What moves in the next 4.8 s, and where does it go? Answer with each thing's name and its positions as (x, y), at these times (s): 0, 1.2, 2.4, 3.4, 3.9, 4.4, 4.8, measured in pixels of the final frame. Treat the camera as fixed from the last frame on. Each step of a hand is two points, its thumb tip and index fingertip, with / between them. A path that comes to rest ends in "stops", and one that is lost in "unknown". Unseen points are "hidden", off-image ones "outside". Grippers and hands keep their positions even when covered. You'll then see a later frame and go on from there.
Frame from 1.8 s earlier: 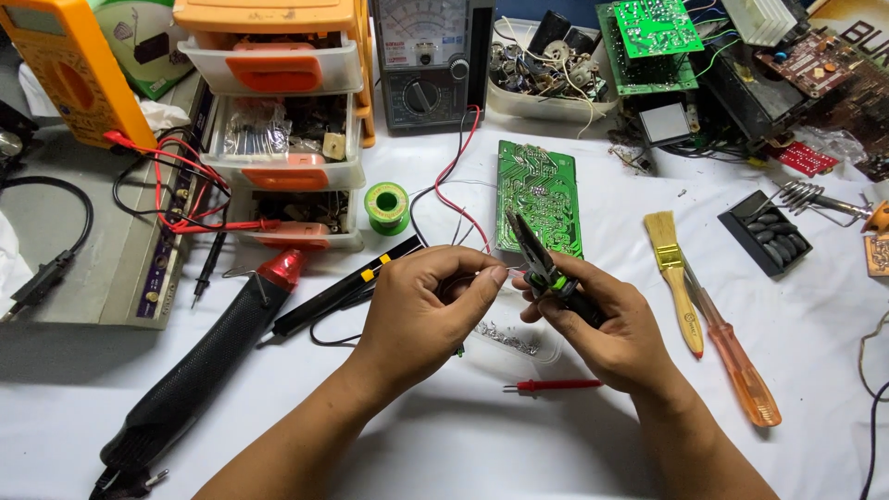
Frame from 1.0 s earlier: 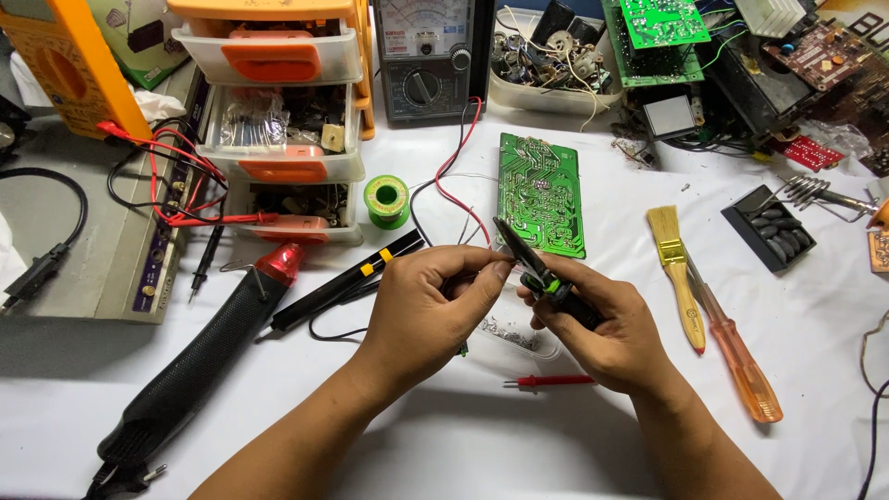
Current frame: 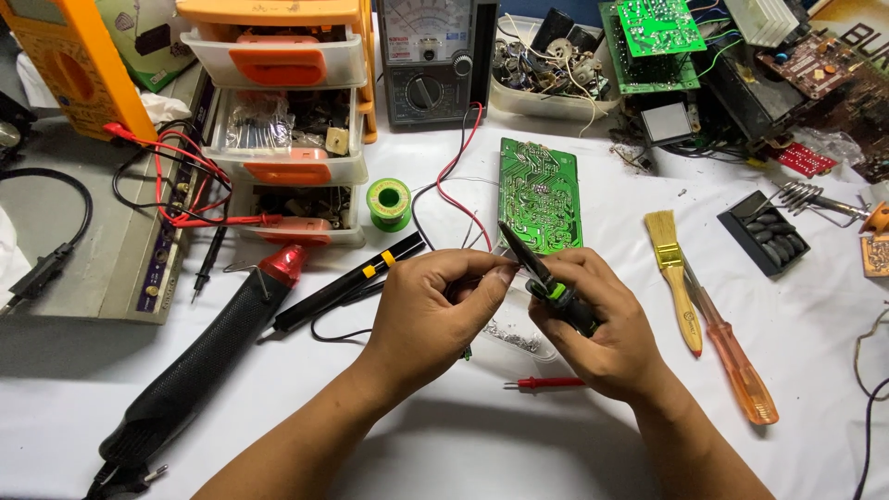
black and green needle-nose pliers: (550, 286) (584, 280) (557, 367) (583, 240) (567, 228) (567, 234) (612, 289)
thin wires with small component: (506, 267) (503, 261) (476, 243) (486, 265) (497, 264) stops
left hand: (502, 279)/(510, 272) (498, 271)/(505, 263) (472, 246)/(493, 245) (489, 277)/(506, 244) (480, 278)/(521, 253) (497, 275)/(513, 257) (495, 271)/(503, 263)
right hand: (535, 309)/(527, 270) (563, 302)/(551, 277) (561, 385)/(513, 354) (540, 268)/(544, 232) (525, 254)/(531, 221) (526, 250)/(534, 222) (581, 310)/(585, 279)

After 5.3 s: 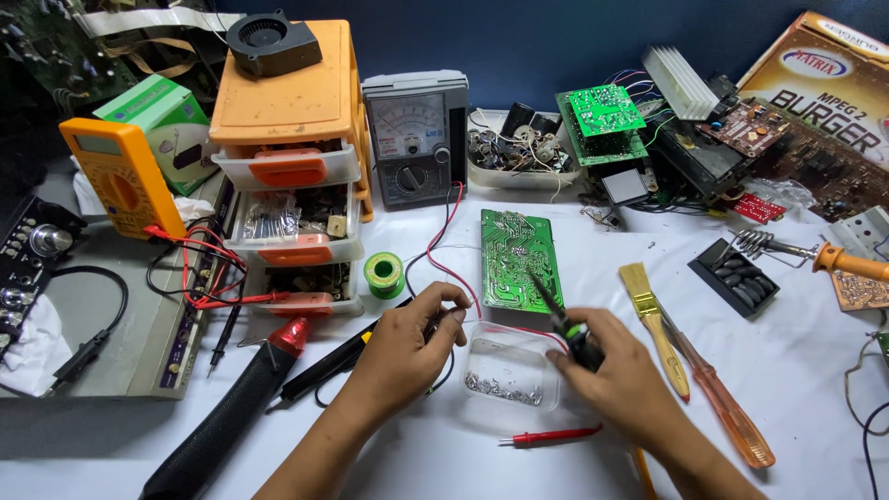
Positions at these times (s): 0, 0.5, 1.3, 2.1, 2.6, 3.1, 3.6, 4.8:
black and green needle-nose pliers: (569, 328) (580, 249) (630, 224) (562, 218) (539, 213) (534, 217) (528, 221) (524, 224)
thin wires with small component: (450, 314) (469, 345) (466, 233) (465, 204) (466, 185) (477, 194) (477, 197) (474, 201)
clear plastic tub of metal scraps: (510, 372) (510, 370) (499, 252) (494, 234) stops
green circuit board: (520, 261) (522, 260) (567, 245) (564, 231) stops
left hand: (458, 317)/(467, 314) (472, 355)/(487, 350) (465, 241)/(477, 236) (481, 204)/(492, 205) (482, 181)/(492, 183) (489, 185)/(503, 188) (492, 187)/(503, 193) (487, 191)/(498, 195)
right hand: (553, 358)/(558, 322) (559, 281)/(567, 254) (617, 252)/(632, 222) (552, 239)/(553, 192) (538, 241)/(526, 200) (531, 245)/(518, 203) (525, 247)/(513, 207) (520, 247)/(507, 215)

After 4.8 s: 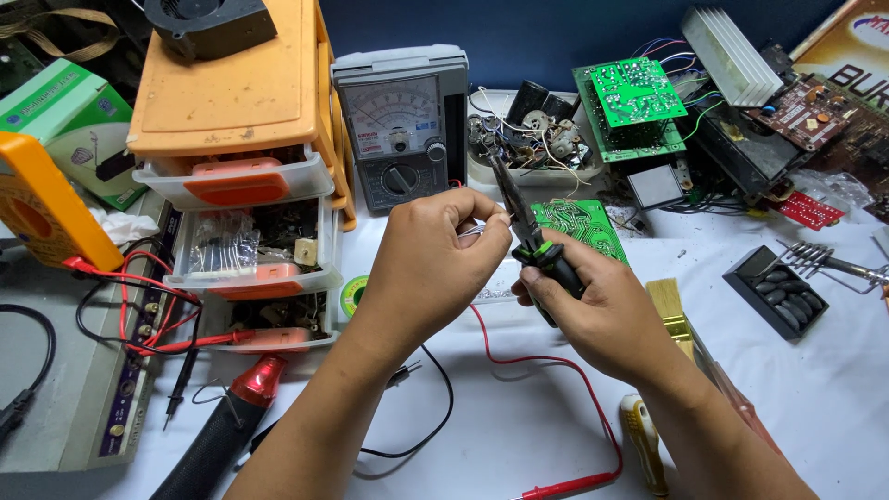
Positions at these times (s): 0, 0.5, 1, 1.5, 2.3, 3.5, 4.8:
black and green needle-nose pliers: (538, 250) (537, 249) (539, 251) (539, 256) (519, 298) (548, 279) (595, 276)
thin wires with small component: (476, 229) (476, 229) (476, 228) (476, 233) (469, 284) (452, 256) (505, 298)
left hand: (493, 217)/(507, 221) (493, 213)/(509, 219) (494, 216)/(511, 218) (494, 221)/(511, 224) (481, 278)/(491, 282) (456, 264)/(475, 238) (510, 305)/(536, 286)
right hand: (533, 279)/(517, 237) (530, 277)/(517, 229) (532, 276)/(519, 228) (524, 275)/(519, 243) (510, 320)/(497, 305) (537, 310)/(524, 259) (549, 298)/(560, 261)

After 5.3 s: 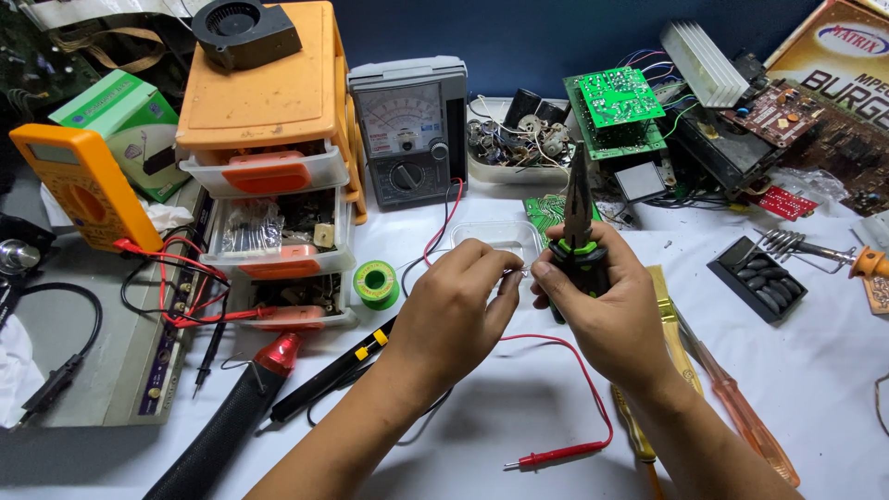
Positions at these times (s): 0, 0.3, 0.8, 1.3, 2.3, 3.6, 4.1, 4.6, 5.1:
black and green needle-nose pliers: (578, 250) (577, 252) (567, 254) (534, 262) (520, 276) (521, 285) (523, 288) (526, 287) (521, 281)
thin wires with small component: (511, 272) (505, 280) (487, 283) (456, 259) (462, 267) (466, 271) stops
left hand: (512, 272)/(519, 263) (511, 281)/(516, 273) (500, 281)/(511, 289) (476, 248)/(492, 253) (480, 258)/(494, 260) (483, 264)/(493, 270) (485, 269)/(494, 279) (491, 273)/(498, 285) (484, 269)/(491, 283)
right hand: (538, 268)/(548, 239) (537, 270)/(548, 239) (527, 274)/(536, 240) (525, 287)/(523, 243) (515, 304)/(502, 246) (511, 307)/(498, 279) (517, 301)/(505, 288) (517, 297)/(507, 287) (515, 293)/(505, 271)

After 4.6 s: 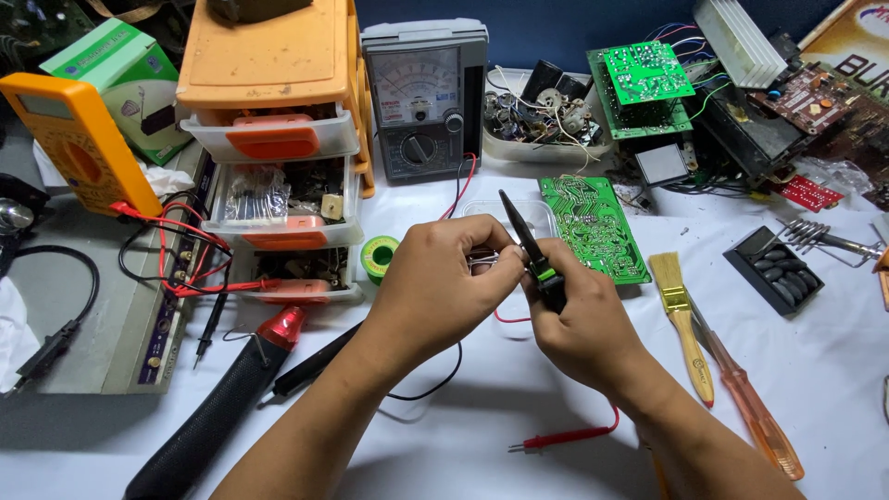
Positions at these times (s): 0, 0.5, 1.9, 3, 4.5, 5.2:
black and green needle-nose pliers: (540, 269) (535, 263) (527, 263) (532, 264) (546, 255) (540, 249)
thin wires with small component: (486, 258) (482, 253) (475, 246) (474, 245) (464, 232) (488, 218)
left hand: (509, 253)/(515, 266) (502, 248)/(507, 263) (495, 237)/(506, 251) (494, 235)/(508, 248) (481, 223)/(493, 231) (486, 228)/(501, 200)
right hand: (531, 279)/(521, 268) (528, 275)/(519, 251) (508, 291)/(501, 240) (520, 292)/(510, 247) (535, 255)/(510, 256) (533, 249)/(500, 242)

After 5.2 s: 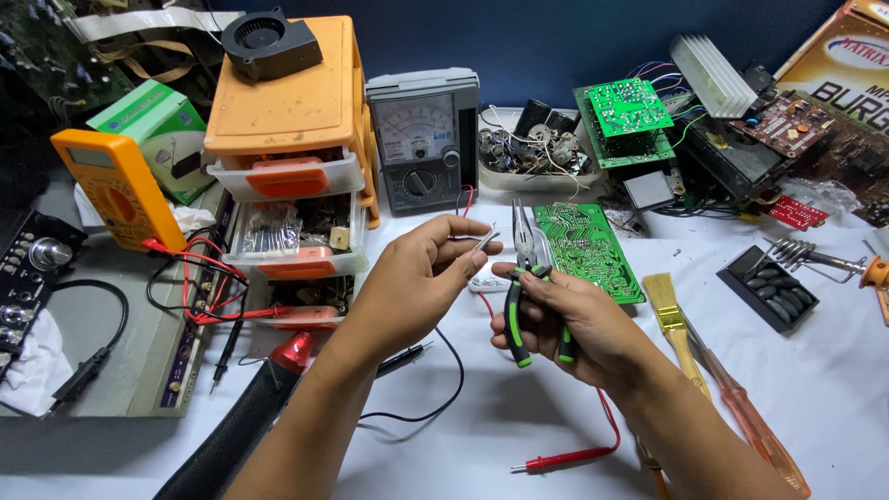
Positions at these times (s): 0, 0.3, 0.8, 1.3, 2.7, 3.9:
black and green needle-nose pliers: (532, 274) (535, 272) (584, 265) (579, 263) (598, 260) (535, 278)
thin wires with small component: (479, 246) (477, 245) (498, 279) (509, 300) (514, 276) (469, 260)
left hand: (478, 255)/(491, 230) (476, 252)/(483, 236) (508, 286)/(509, 272) (520, 305)/(524, 293) (520, 278)/(529, 271) (483, 249)/(495, 240)
right hand: (525, 274)/(496, 268) (522, 279)/(501, 265) (535, 286)/(544, 250) (533, 286)/(543, 249) (553, 278)/(560, 242) (528, 304)/(513, 262)

